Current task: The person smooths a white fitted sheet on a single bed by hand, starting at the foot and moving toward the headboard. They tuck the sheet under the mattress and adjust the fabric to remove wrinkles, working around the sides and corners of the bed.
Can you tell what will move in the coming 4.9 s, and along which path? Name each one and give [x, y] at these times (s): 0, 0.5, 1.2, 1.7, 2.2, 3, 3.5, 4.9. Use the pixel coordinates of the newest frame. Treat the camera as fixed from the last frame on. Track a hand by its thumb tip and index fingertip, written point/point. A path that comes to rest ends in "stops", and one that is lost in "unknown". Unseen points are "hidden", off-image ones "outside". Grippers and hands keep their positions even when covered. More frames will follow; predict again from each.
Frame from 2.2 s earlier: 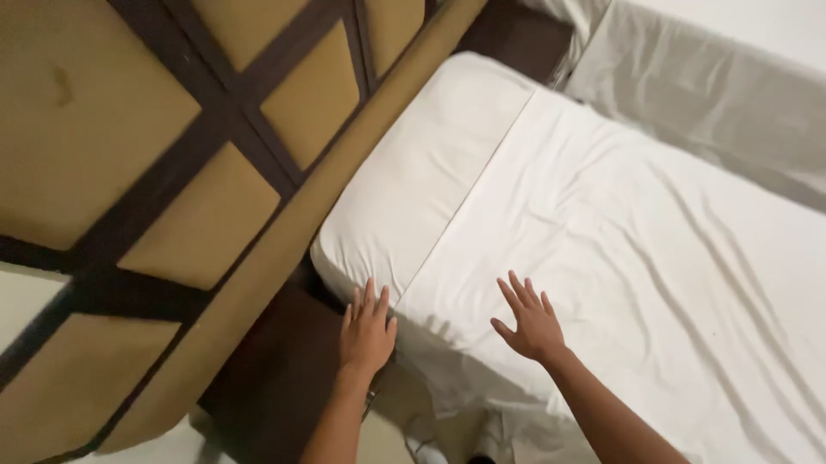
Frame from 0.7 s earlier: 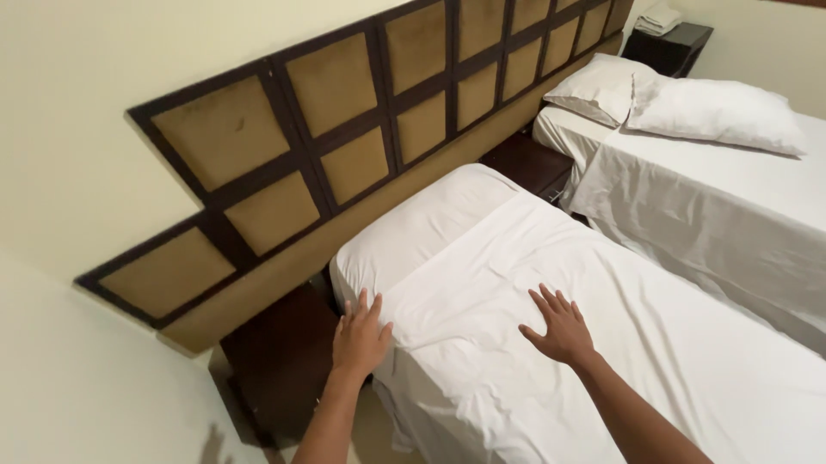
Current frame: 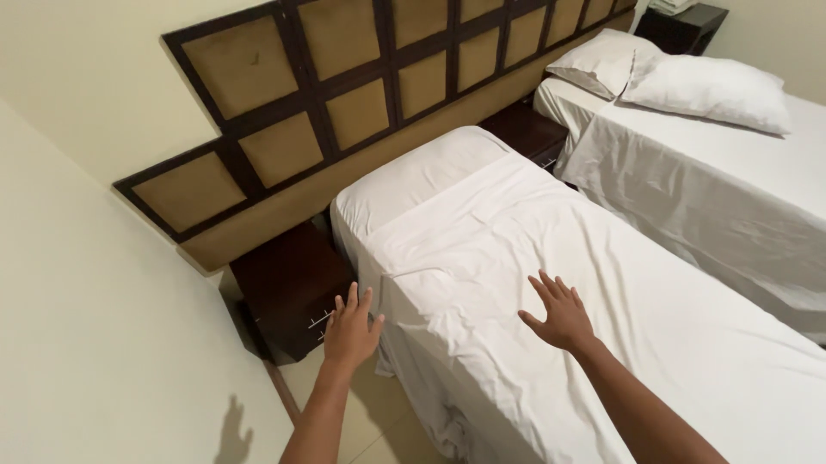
left hand: [380, 318]/[368, 289] [408, 339]/[392, 308] [459, 386]/[436, 353] [479, 426]/[452, 394] outside/[472, 452] outside outside outside
right hand: [520, 314]/[531, 276] [553, 324]/[561, 285] [596, 354]/[595, 311] [601, 372]/[596, 328] [623, 404]/[613, 357] [629, 397]/[612, 354] [655, 388]/[633, 347] outside

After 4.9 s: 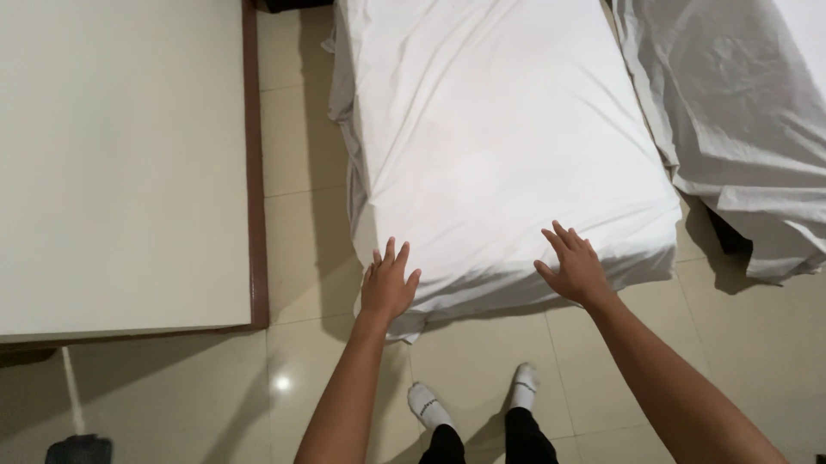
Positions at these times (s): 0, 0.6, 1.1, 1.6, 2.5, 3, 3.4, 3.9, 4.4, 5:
white bed sheet: [490, 90] [490, 90] [490, 90] [490, 90] [490, 90] [490, 90] [476, 95] [475, 112] [471, 126] [470, 126]
left hand: [418, 273]/[406, 243] [487, 290]/[473, 269] [514, 288]/[494, 257] [514, 291]/[494, 262] [507, 284]/[490, 255] [498, 253]/[496, 231] [491, 242]/[492, 229] [495, 249]/[495, 239] [494, 260]/[493, 251] [456, 269]/[457, 260]
right hand: [537, 265]/[545, 230] [573, 277]/[572, 249] [562, 268]/[563, 237] [551, 279]/[550, 252] [544, 270]/[540, 249] [538, 234]/[534, 215] [538, 222]/[530, 209] [548, 237]/[541, 229] [536, 243]/[535, 227] [540, 241]/[533, 231]

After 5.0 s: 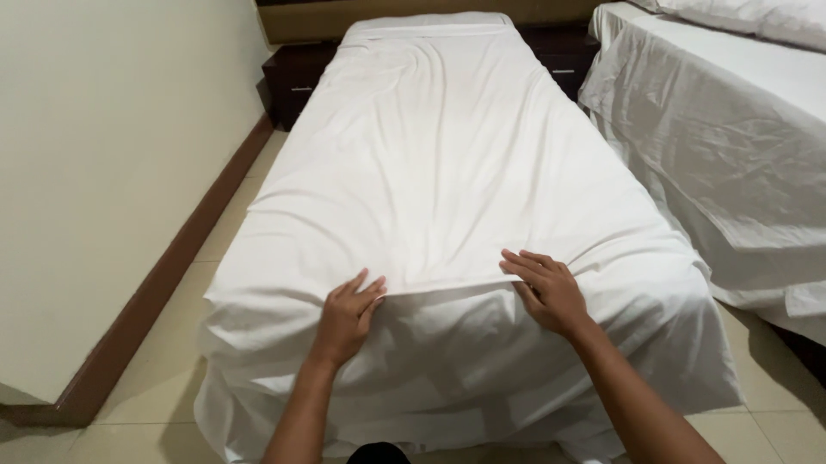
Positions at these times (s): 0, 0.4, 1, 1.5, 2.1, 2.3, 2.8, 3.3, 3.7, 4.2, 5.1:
white bed sheet: [439, 168] [440, 171] [437, 171] [425, 162] [412, 162] [404, 162] [393, 162] [397, 163] [399, 163] [392, 161] [384, 165]
left hand: [379, 299]/[384, 290] [383, 312]/[389, 307] [352, 294]/[356, 279] [351, 293]/[356, 281] [263, 296]/[266, 277] [238, 294]/[236, 275] [226, 301]/[223, 293] [215, 311]/[213, 297] [220, 302]/[220, 286] [208, 306]/[208, 304] [314, 296]/[315, 281]
right hand: [515, 284]/[502, 263] [512, 290]/[507, 266] [507, 294]/[504, 265] [481, 305]/[481, 269] [327, 308]/[330, 273] [324, 304]/[329, 273] [327, 298]/[331, 267] [327, 304]/[328, 275] [326, 300]/[326, 271] [327, 296]/[327, 270] [332, 292]/[320, 280]

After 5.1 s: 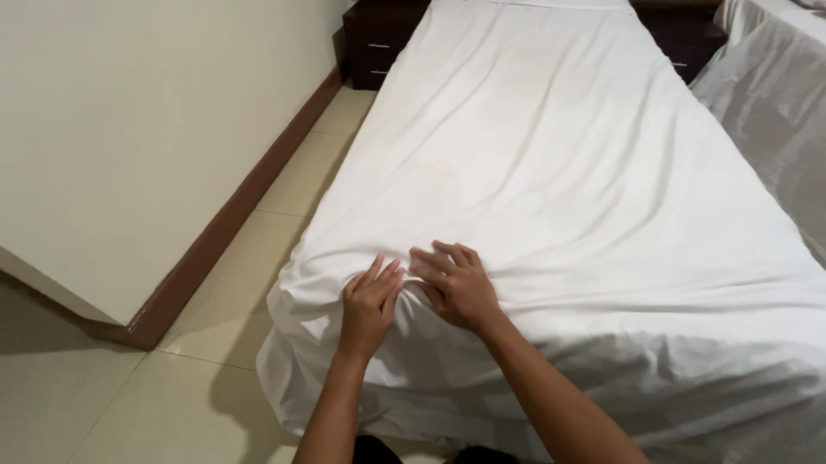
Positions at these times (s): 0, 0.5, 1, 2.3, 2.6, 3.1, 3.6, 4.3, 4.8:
white bed sheet: [523, 155] [524, 157] [533, 160] [533, 171] [523, 170] [525, 171] [525, 161] [527, 161] [533, 159]
left hand: [401, 285]/[403, 269] [401, 291]/[402, 270] [393, 283]/[395, 265] [477, 312]/[484, 302] [502, 320]/[501, 306] [619, 337]/[626, 289] [631, 343]/[632, 298] [633, 335]/[631, 298] [637, 336]/[629, 300]
right hand: [423, 284]/[412, 269] [418, 290]/[412, 275] [501, 292]/[502, 262] [537, 327]/[538, 283] [621, 331]/[635, 290] [642, 331]/[634, 310] [706, 337]/[714, 302] [752, 337]/[746, 310] [785, 363]/[782, 343]

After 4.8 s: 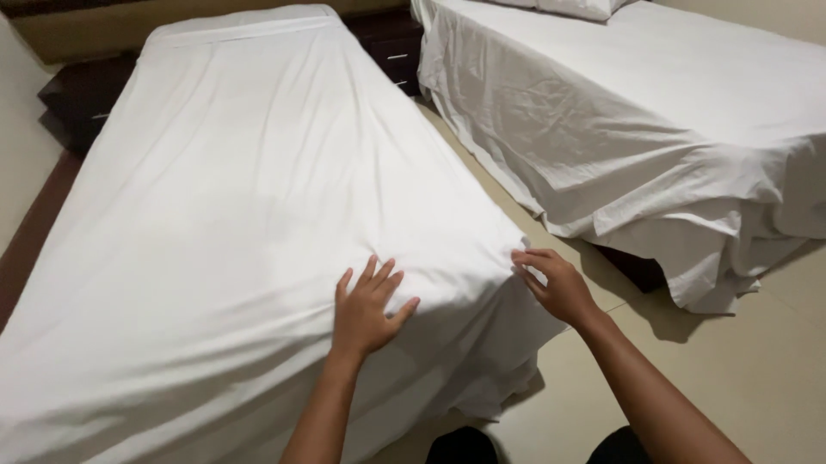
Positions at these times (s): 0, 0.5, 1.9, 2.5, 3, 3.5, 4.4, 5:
left hand: [416, 305]/[403, 276] [508, 288]/[502, 253] [462, 283]/[464, 259] [448, 302]/[448, 276] [405, 299]/[408, 287] [363, 324]/[360, 296] [369, 304]/[373, 293] [372, 313]/[374, 302]
right hand: [519, 273]/[513, 259] [530, 274]/[530, 254] [487, 281]/[480, 258] [483, 282]/[480, 265] [443, 287]/[431, 278] [415, 315]/[403, 285] [423, 302]/[406, 290] [419, 295]/[405, 284]

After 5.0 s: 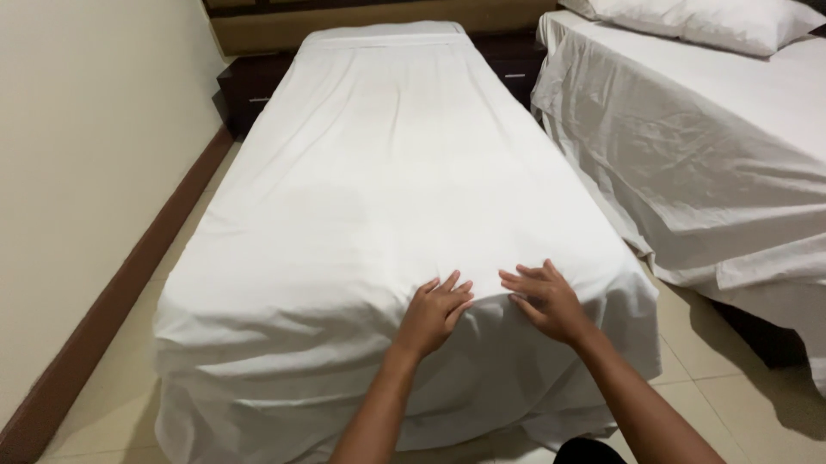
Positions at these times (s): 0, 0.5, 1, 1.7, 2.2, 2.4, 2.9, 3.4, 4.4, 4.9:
white bed sheet: [400, 174] [386, 180] [365, 183] [366, 183] [376, 182] [371, 182] [375, 183] [376, 182] [351, 187] [351, 185]
left hand: [467, 303]/[470, 294] [400, 301]/[405, 287] [381, 310]/[384, 297] [354, 300]/[359, 294] [333, 297]/[339, 291] [332, 301]/[338, 299] [304, 305]/[311, 297] [303, 316]/[311, 305] [225, 336]/[235, 325] [180, 338]/[178, 316]
right hand: [514, 298]/[502, 284] [445, 316]/[439, 288] [443, 303]/[435, 297] [413, 301]/[400, 293] [416, 297]/[407, 291] [415, 300]/[404, 294] [410, 297]/[403, 291] [408, 306]/[401, 299] [295, 333]/[282, 321] [247, 332]/[228, 316]

